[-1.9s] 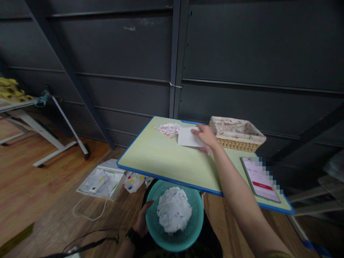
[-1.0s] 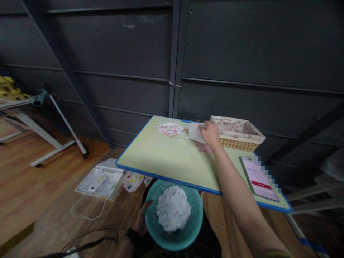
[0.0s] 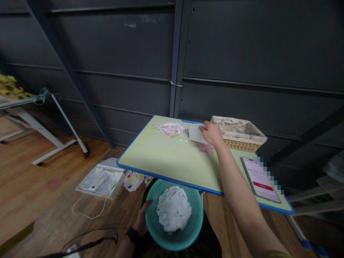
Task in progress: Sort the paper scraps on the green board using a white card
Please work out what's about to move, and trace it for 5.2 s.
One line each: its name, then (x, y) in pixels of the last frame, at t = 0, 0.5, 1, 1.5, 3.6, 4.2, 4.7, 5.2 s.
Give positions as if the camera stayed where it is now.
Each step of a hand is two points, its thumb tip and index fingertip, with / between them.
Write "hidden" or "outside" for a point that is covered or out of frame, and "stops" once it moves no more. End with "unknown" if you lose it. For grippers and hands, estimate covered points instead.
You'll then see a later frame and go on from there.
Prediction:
white card: (198, 134) (194, 133) (192, 137) (189, 144) (188, 131) (182, 133) (182, 137) (185, 136)
teal plastic colander bowl: (175, 213) (174, 213) (175, 213) (175, 211) (182, 215) (183, 216) (182, 216) (180, 215)
small bunch of white paper scraps: (183, 140) (183, 140) (183, 150) (184, 153) hidden hidden hidden hidden
left hand: (155, 200)/(162, 197) (155, 200)/(161, 197) (155, 200)/(161, 196) (154, 197)/(158, 192) (162, 204)/(166, 204) stops
right hand: (202, 127)/(202, 128) (199, 127)/(200, 129) (196, 130)/(197, 133) (194, 143)/(198, 145) (194, 132)/(193, 132) (188, 135)/(187, 134) (187, 137)/(190, 140) (192, 136)/(194, 139)

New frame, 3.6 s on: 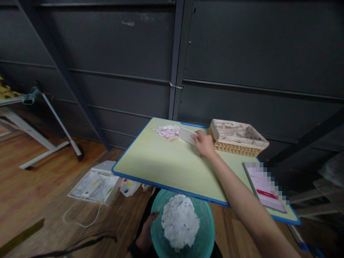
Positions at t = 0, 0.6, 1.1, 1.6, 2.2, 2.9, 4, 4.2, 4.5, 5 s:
white card: (188, 135) (181, 137) (182, 141) (185, 140) (168, 147) (212, 144) (191, 131) (185, 132) stops
teal plastic colander bowl: (182, 225) (183, 226) (182, 226) (180, 224) (176, 223) stops
pink paper scraps: (209, 155) (209, 155) (209, 155) (209, 155) (209, 155) (204, 149) (201, 152) hidden hidden hidden
left hand: (161, 213)/(165, 213) (162, 212)/(165, 212) (161, 213)/(166, 211) (159, 212)/(164, 210) (157, 212)/(161, 210) (158, 211)/(162, 206) (158, 211)/(162, 204) (157, 211)/(162, 207) (158, 212)/(163, 208) (155, 213)/(160, 207)
right hand: (194, 136)/(193, 135) (188, 139)/(186, 138) (188, 142)/(190, 144) (192, 140)/(194, 143) (177, 160)/(173, 157) (217, 152)/(217, 151) (198, 130)/(198, 126) (191, 132)/(190, 127) stops

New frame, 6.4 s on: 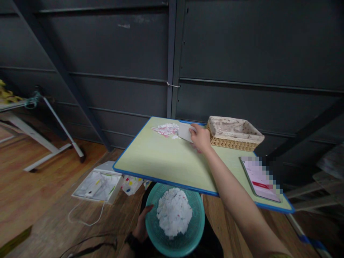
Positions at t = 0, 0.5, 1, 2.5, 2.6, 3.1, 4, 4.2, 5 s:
white card: (186, 132) (182, 133) (184, 132) (184, 136) (185, 137) (181, 139) (174, 139) (173, 137) (160, 157)
teal plastic colander bowl: (175, 217) (175, 217) (175, 218) (175, 218) (176, 217) (164, 208) (158, 208) stops
small bunch of white paper scraps: hidden hidden hidden (166, 142) (166, 142) (166, 142) (161, 146) (161, 148) (154, 170)
left hand: (156, 207)/(160, 204) (156, 206)/(160, 205) (155, 207)/(159, 204) (155, 205)/(160, 200) (155, 205)/(160, 200) (142, 197)/(145, 191) (137, 195)/(141, 192) (135, 194)/(137, 195) (131, 193)/(134, 194)
right hand: (191, 130)/(190, 125) (188, 132)/(186, 127) (191, 129)/(190, 125) (189, 132)/(188, 129) (190, 132)/(188, 129) (186, 134)/(185, 132) (180, 137)/(180, 135) (178, 136)/(178, 133) (165, 154)/(168, 151)

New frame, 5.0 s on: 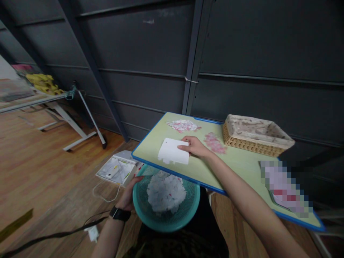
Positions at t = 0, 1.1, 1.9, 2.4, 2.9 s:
white card: (174, 150) (185, 132) (197, 130) (193, 129) (215, 127)
teal plastic colander bowl: (166, 196) (166, 198) (170, 208) (169, 208) (173, 220)
left hand: (146, 179)/(148, 180) (146, 179)/(150, 179) (153, 183)/(157, 180) (152, 183)/(155, 181) (157, 188)/(163, 182)
right hand: (178, 148)/(181, 146) (193, 132)/(193, 132) (202, 132)/(203, 130) (200, 134)/(201, 131) (220, 126)/(220, 125)

